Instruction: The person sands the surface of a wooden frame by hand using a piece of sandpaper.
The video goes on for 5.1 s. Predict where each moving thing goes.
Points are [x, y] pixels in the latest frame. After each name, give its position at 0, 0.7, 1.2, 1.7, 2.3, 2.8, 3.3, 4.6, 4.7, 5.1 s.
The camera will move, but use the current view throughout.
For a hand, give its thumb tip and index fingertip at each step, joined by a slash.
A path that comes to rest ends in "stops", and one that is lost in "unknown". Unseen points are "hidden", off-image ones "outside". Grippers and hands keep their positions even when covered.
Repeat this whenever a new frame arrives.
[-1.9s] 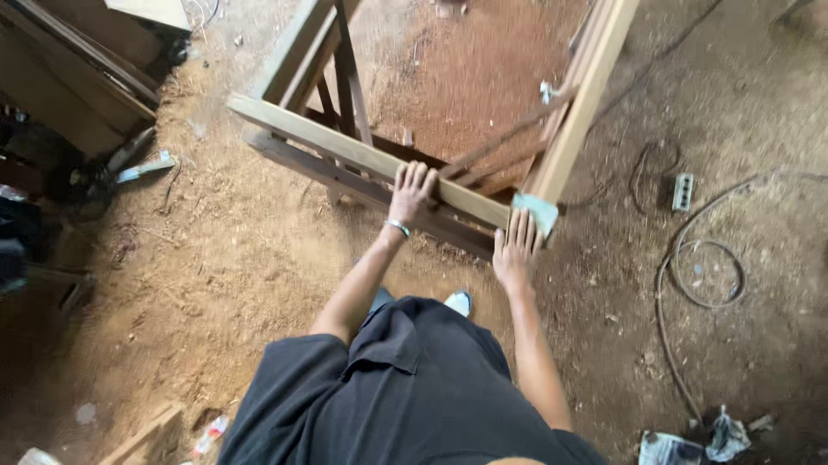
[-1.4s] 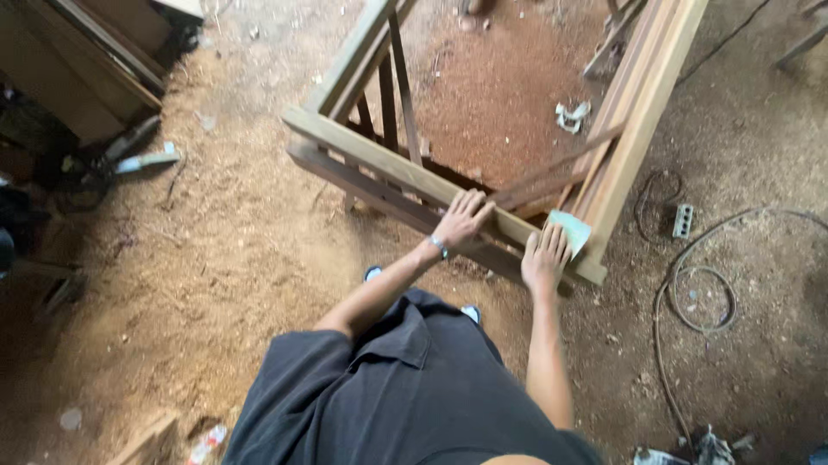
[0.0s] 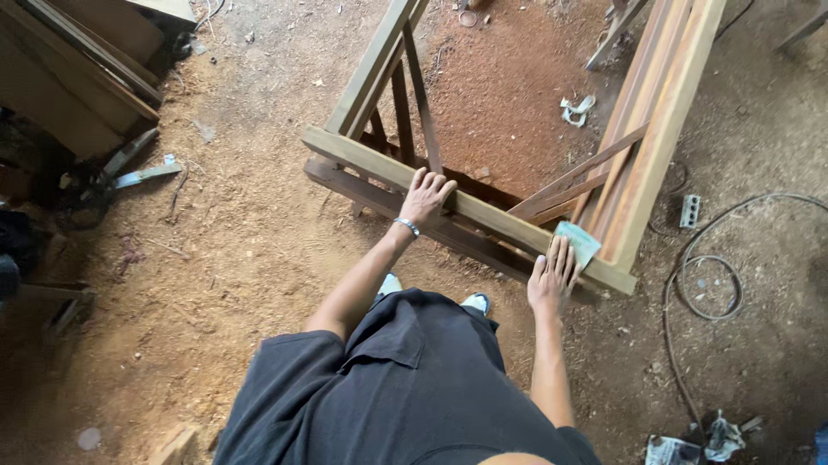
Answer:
pale green sandpaper: [576, 244] [627, 243] [637, 203] [618, 242] [616, 254] [611, 256] [506, 225] [523, 240] [526, 241] [579, 268]
left hand: [436, 202]/[453, 180] [427, 219]/[447, 199] [448, 227]/[450, 192] [409, 223]/[420, 195] [415, 215]/[427, 196] [420, 223]/[431, 203] [418, 211]/[432, 190] [428, 223]/[425, 187] [427, 221]/[426, 187] [435, 221]/[430, 189]
right hand: [542, 259]/[559, 238] [596, 247]/[613, 235] [615, 208]/[626, 193] [590, 265]/[602, 244] [564, 272]/[608, 240] [587, 257]/[602, 241] [494, 226]/[497, 216] [510, 244]/[523, 231] [503, 238]/[518, 229] [556, 264]/[564, 251]

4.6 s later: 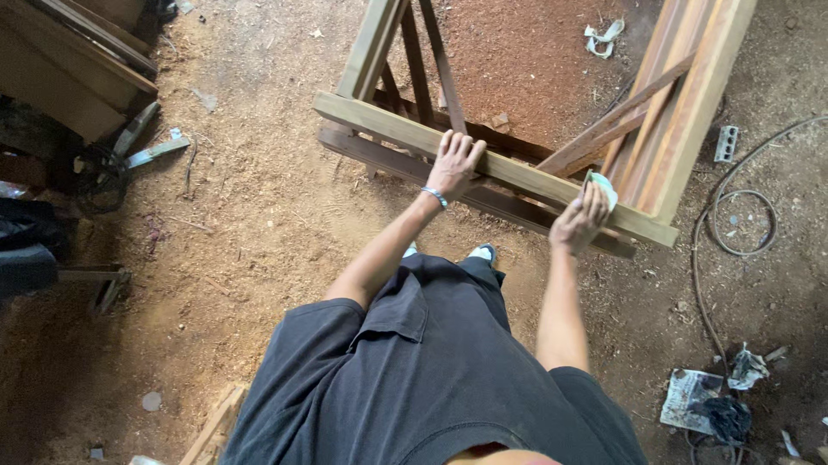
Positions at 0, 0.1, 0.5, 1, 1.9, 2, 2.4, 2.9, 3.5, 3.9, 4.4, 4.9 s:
pale green sandpaper: [599, 192] [602, 193] [665, 219] [667, 206] [604, 194] [605, 194] [595, 177] [556, 152] [528, 137] [538, 145] [522, 145] [517, 146]
left hand: [486, 183]/[482, 142] [484, 181]/[483, 142] [494, 180]/[488, 144] [485, 166]/[487, 132] [471, 168]/[474, 145] [459, 159]/[478, 139] [487, 179]/[488, 140] [427, 135]/[394, 71] [421, 132]/[389, 69] [419, 136]/[387, 72] [411, 136]/[380, 71] [410, 146]/[377, 84]
right hand: [585, 198]/[597, 182] [576, 193]/[591, 180] [638, 216]/[644, 201] [633, 212]/[652, 192] [573, 200]/[589, 178] [569, 202]/[586, 181] [566, 179]/[582, 163] [535, 148]/[552, 134] [500, 149]/[516, 128] [515, 140]/[516, 155] [498, 150]/[507, 137] [492, 142]/[502, 132]

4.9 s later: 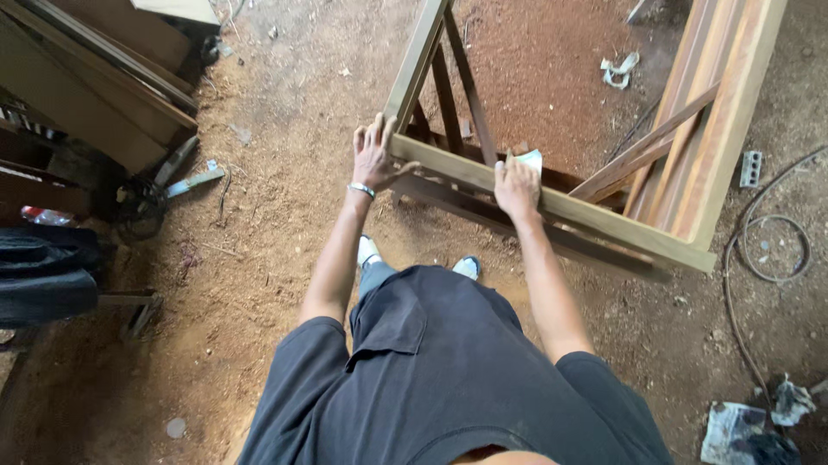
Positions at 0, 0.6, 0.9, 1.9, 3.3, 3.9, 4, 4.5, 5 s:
pale green sandpaper: [525, 167] [510, 165] [506, 164] [459, 139] [453, 135] [470, 111] [474, 104] [474, 112] [467, 124]
left hand: [418, 167]/[386, 111] [408, 153]/[402, 128] [407, 154]/[409, 127] [404, 147]/[401, 113] [403, 160]/[400, 124] [290, 201]/[286, 207] [288, 210]/[284, 219] [288, 190]/[294, 199] [328, 173]/[332, 169]
right hand: [499, 164]/[510, 154] [484, 161]/[501, 152] [472, 160]/[497, 147] [425, 137]/[447, 122] [414, 136]/[441, 118] [437, 102]/[466, 85] [443, 91]/[473, 76] [438, 114]/[464, 93] [432, 122]/[459, 105]

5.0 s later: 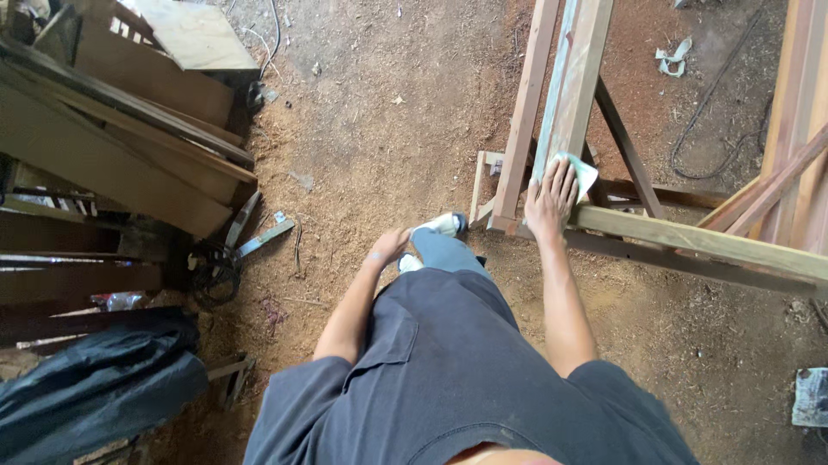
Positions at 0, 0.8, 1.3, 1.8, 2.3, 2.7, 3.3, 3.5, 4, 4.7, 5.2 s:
pale green sandpaper: [576, 176] [552, 192] [518, 173] [503, 152] [504, 190] [513, 178] [500, 172] [489, 155] [489, 136] [492, 154] [499, 140]
left hand: [415, 240]/[414, 233] [522, 175]/[559, 167] [499, 143]/[530, 130] [472, 134]/[508, 114] [479, 105]/[521, 85] [492, 111]/[525, 88] [477, 105]/[509, 83] [471, 100]/[504, 79] [472, 77]/[506, 55] [473, 86]/[508, 77] [483, 81]/[514, 68]
right hand: [536, 177]/[561, 156] [509, 185]/[540, 172] [484, 162]/[513, 150] [485, 127]/[511, 126] [493, 157]/[518, 177] [504, 147]/[524, 168] [501, 140]/[517, 160] [471, 129]/[499, 141] [468, 112]/[496, 122] [485, 121]/[505, 146] [482, 115]/[509, 127]

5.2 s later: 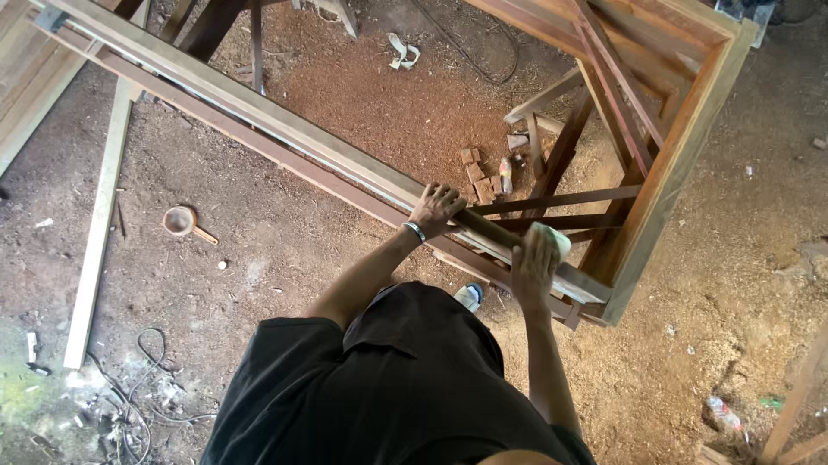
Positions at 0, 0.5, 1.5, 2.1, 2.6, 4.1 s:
pale green sandpaper: [550, 242] [519, 228] [521, 219] [522, 222] [538, 232] [539, 227]
right hand: [517, 248]/[533, 227] [485, 244]/[490, 230] [489, 222]/[509, 206] [488, 224]/[504, 206] [506, 229]/[522, 216] [506, 227]/[529, 214]

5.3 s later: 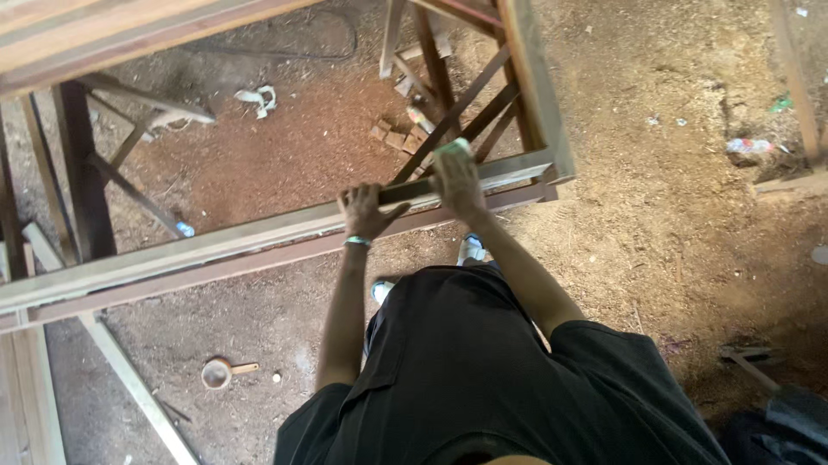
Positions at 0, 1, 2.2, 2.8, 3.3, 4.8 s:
pale green sandpaper: [453, 155] [454, 159] [446, 167] [441, 162] [442, 166] [413, 171]
left hand: [407, 209]/[380, 191] [359, 189]/[353, 205] [375, 183]/[367, 186] [468, 194]/[460, 158] [459, 188]/[453, 161] [426, 200]/[424, 167]
right hand: [432, 175]/[437, 156] [435, 190]/[441, 160] [431, 204]/[431, 171] [494, 136]/[473, 127] [459, 167]/[464, 145] [458, 161]/[466, 174]

